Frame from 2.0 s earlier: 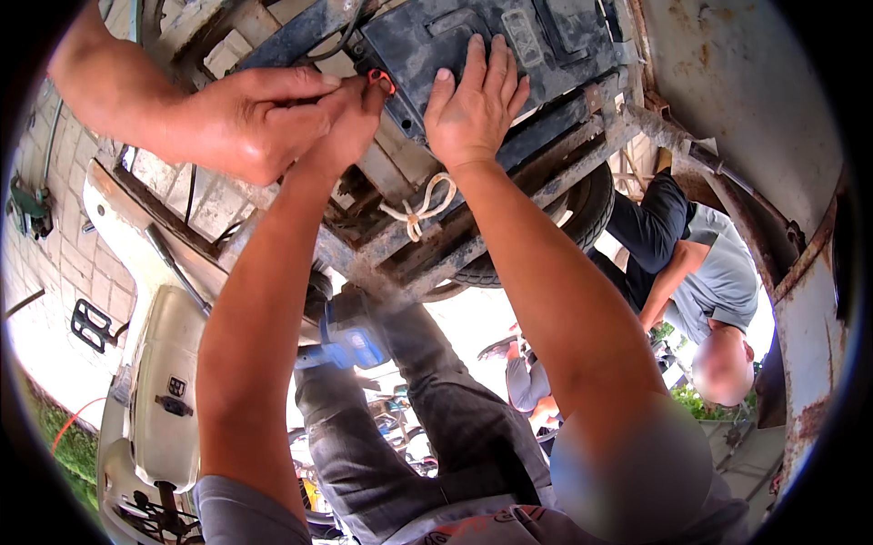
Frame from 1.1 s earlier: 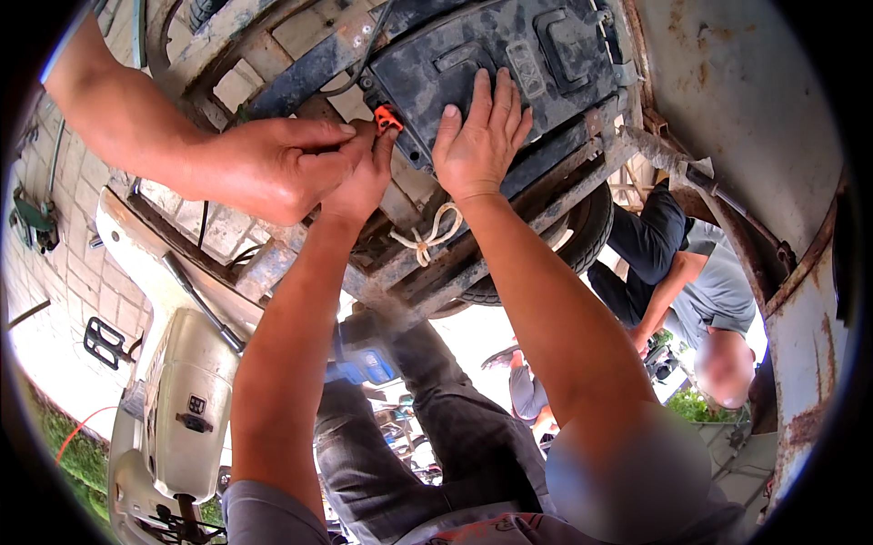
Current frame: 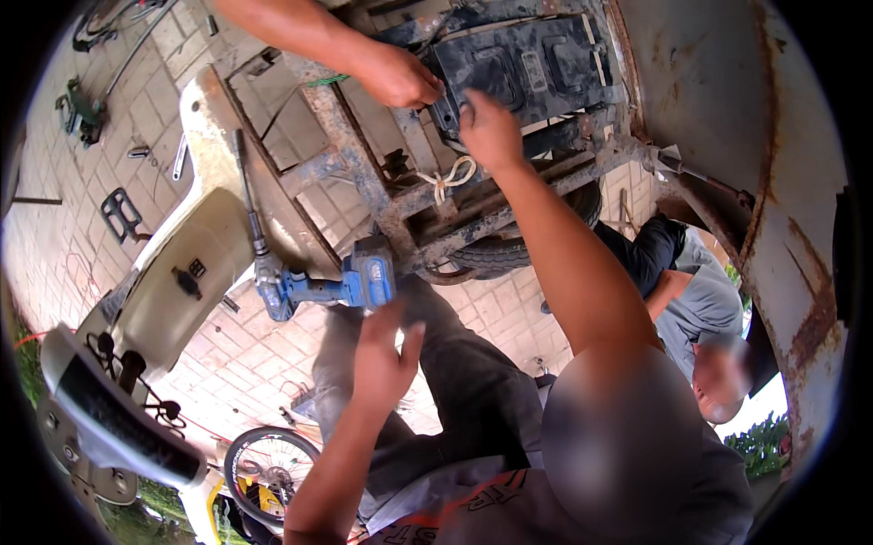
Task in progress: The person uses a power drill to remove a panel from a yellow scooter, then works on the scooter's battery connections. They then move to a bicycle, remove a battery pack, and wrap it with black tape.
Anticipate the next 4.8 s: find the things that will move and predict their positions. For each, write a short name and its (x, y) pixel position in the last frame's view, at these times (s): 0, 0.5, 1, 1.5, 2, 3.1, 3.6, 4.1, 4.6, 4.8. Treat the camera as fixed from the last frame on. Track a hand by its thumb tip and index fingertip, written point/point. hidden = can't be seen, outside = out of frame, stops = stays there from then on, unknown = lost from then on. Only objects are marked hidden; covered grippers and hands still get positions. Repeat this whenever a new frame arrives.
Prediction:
left hand: (418, 328)/(404, 302) (385, 436)/(370, 423) (438, 461)/(439, 456) (519, 398)/(527, 385) (508, 440)/(508, 430) (357, 491)/(357, 479) (314, 469)/(317, 446) (404, 229)/(408, 232) (431, 307)/(430, 311) (443, 308)/(441, 308)
right hand: (467, 112)/(471, 94) (457, 236)/(462, 204) (514, 372)/(508, 334) (397, 353)/(390, 326) (403, 421)/(405, 405) (469, 319)/(480, 309) (464, 268)/(477, 251) (456, 102)/(453, 81) (449, 95)/(447, 82) (449, 95)/(448, 82)

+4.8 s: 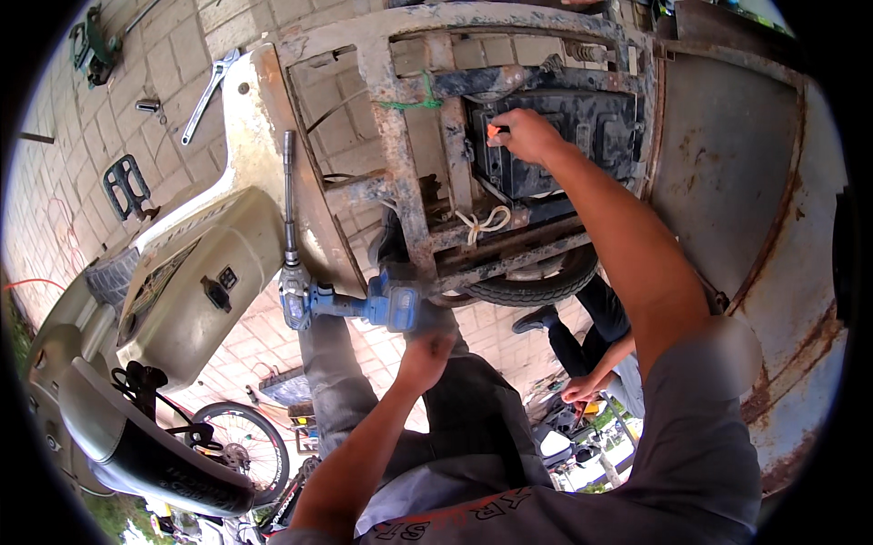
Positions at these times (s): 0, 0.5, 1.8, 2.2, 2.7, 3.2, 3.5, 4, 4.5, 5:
metal socket extension bar: (289, 189) (289, 189) (334, 65) (549, 112) (520, 85) (548, 120) (550, 112) (528, 153) (583, 114) (624, 129)
left hand: (452, 337)/(446, 334) (468, 326)/(466, 321) (312, 288)/(289, 296) (310, 279)/(277, 276) (302, 290)/(273, 279) (303, 288)/(270, 281) (302, 291)/(270, 283) (301, 292)/(270, 285) (309, 306)/(279, 286) (323, 293)/(292, 272)
right hand: (494, 139)/(494, 123) (497, 142)/(499, 126) (315, 110)/(322, 122) (569, 165)/(572, 151) (508, 87)/(511, 83) (507, 109)/(510, 104) (524, 103)/(524, 98) (516, 145)/(518, 138) (565, 124)/(579, 122) (497, 36)/(517, 46)

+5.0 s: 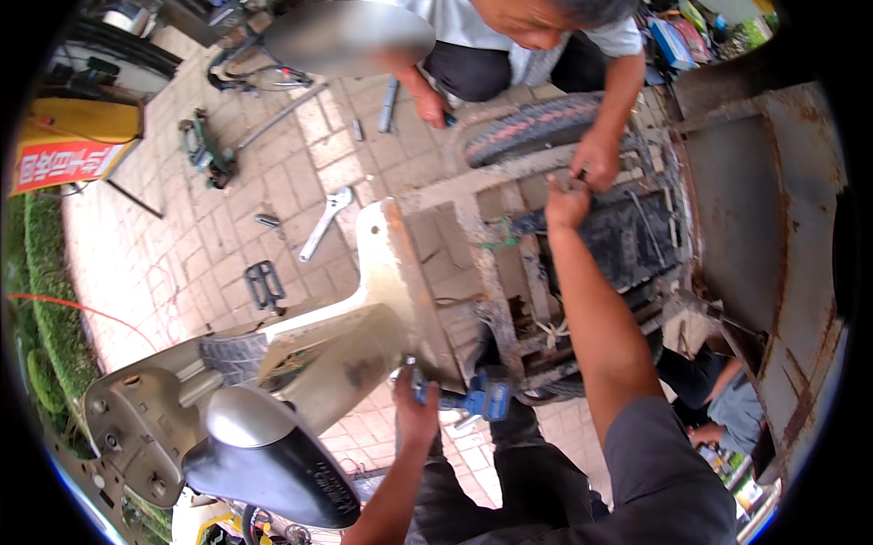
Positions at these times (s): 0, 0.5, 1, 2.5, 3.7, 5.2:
metal socket extension bar: (648, 229) (648, 229) (648, 229) (518, 286) (526, 304) (609, 430)
black power plug with cable: (572, 183) (519, 220) (495, 276) (485, 286) (476, 274) hidden
left hand: (433, 386)/(407, 370) (471, 323)/(460, 308) (499, 283)/(498, 267) (490, 290)/(489, 277) (485, 284)/(482, 265) outside
right hand: (549, 174)/(565, 178) (522, 212)/(522, 207) (521, 280)/(520, 267) (512, 294)/(502, 278) (515, 308)/(512, 299) (569, 437)/(577, 439)

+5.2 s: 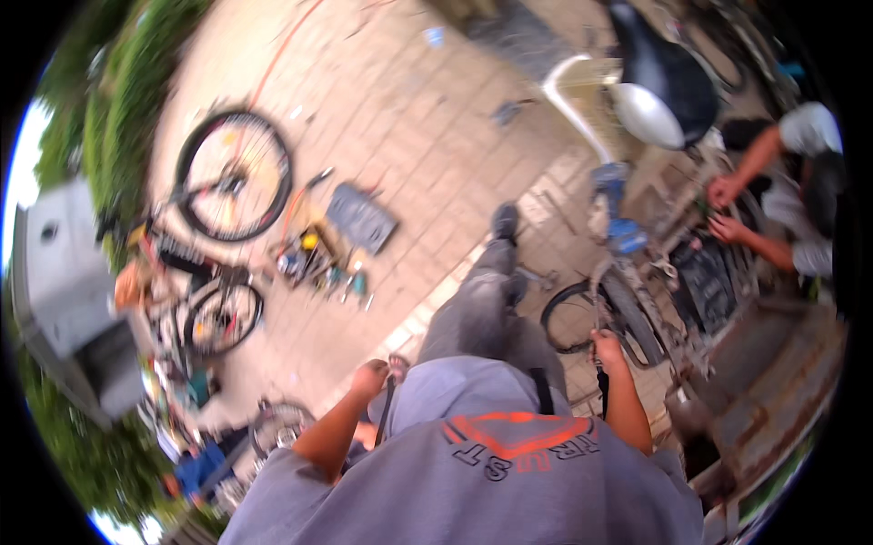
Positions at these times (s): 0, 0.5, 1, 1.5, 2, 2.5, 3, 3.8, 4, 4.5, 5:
metal socket extension bar: (600, 368) (598, 324) (516, 274) (429, 305) (403, 275) stops
black scissors: hidden hidden hidden hidden hidden hidden hidden (333, 238) (331, 235) (320, 239) (247, 292)
left hand: (391, 369)/(391, 366) (437, 447)/(436, 443) (433, 454)/(438, 450) (363, 432)/(366, 425) (327, 413)/(331, 409) (301, 414)/(308, 415) (234, 362)/(239, 363) (251, 343)/(248, 333) (253, 349)/(249, 339) (255, 353)/(251, 344) (235, 332)/(235, 326)
right hand: (596, 333)/(596, 341) (582, 354)/(587, 359) (493, 344)/(502, 334) (367, 363)/(375, 350) (294, 378)/(304, 381) (361, 332)/(373, 330) (298, 322)/(307, 321) (328, 249)/(328, 237) (327, 251)/(331, 235) (324, 245)/(326, 242) (251, 302)/(248, 285)

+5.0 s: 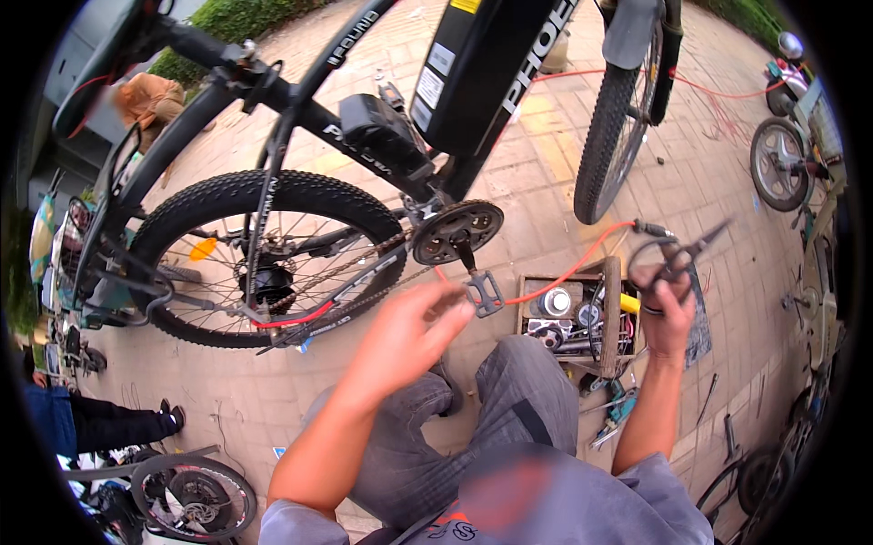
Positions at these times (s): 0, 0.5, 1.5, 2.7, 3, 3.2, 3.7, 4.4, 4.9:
black scissors: (675, 259) (428, 255) (398, 202) (388, 190) (393, 191) (429, 225) (432, 214) (426, 206) (535, 270)
left hand: (468, 315)/(460, 292) (428, 204)/(436, 205) (395, 174)/(405, 170) (415, 188)/(431, 179) (431, 195)/(437, 185) (465, 226)/(465, 221) (467, 223)/(465, 223) (451, 214)/(466, 216) (474, 236)/(452, 229)
right hand: (658, 287)/(659, 246) (451, 262)/(445, 228) (415, 203)/(418, 182) (408, 203)/(418, 198) (418, 209)/(429, 201) (442, 240)/(446, 230) (440, 230)/(450, 221) (432, 219)/(446, 218) (525, 264)/(534, 247)

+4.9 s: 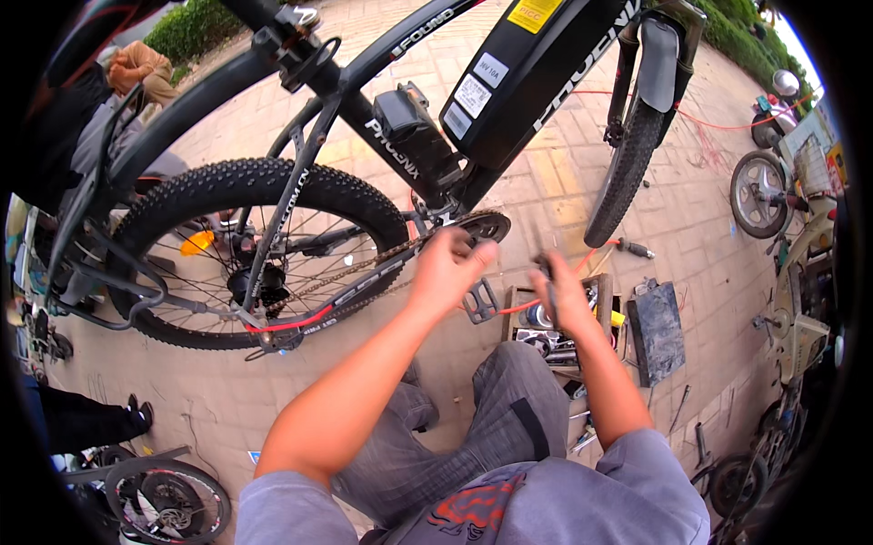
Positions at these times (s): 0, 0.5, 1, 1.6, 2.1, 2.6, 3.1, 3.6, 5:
black scissors: (548, 283) (655, 346) (629, 382) (629, 395) stops
small black battery pack: (415, 131) (432, 140) (428, 137) (431, 157) (434, 151) (429, 147) (421, 141) (416, 130) (422, 167)
left hand: (492, 246)/(464, 237) (420, 161)/(399, 122) (427, 164)/(408, 121) (433, 179)/(422, 117) (426, 182)/(416, 123) (419, 172)/(411, 118) (411, 164)/(401, 115) (422, 155)/(410, 103) (431, 136)/(448, 107)
right hand: (530, 275)/(539, 259) (619, 341)/(629, 327) (607, 382)/(613, 373) (615, 356)/(621, 352) (492, 112)/(483, 74) (487, 117)/(481, 70) (475, 131)/(482, 82) (408, 171)/(438, 146) (459, 140)/(423, 143)

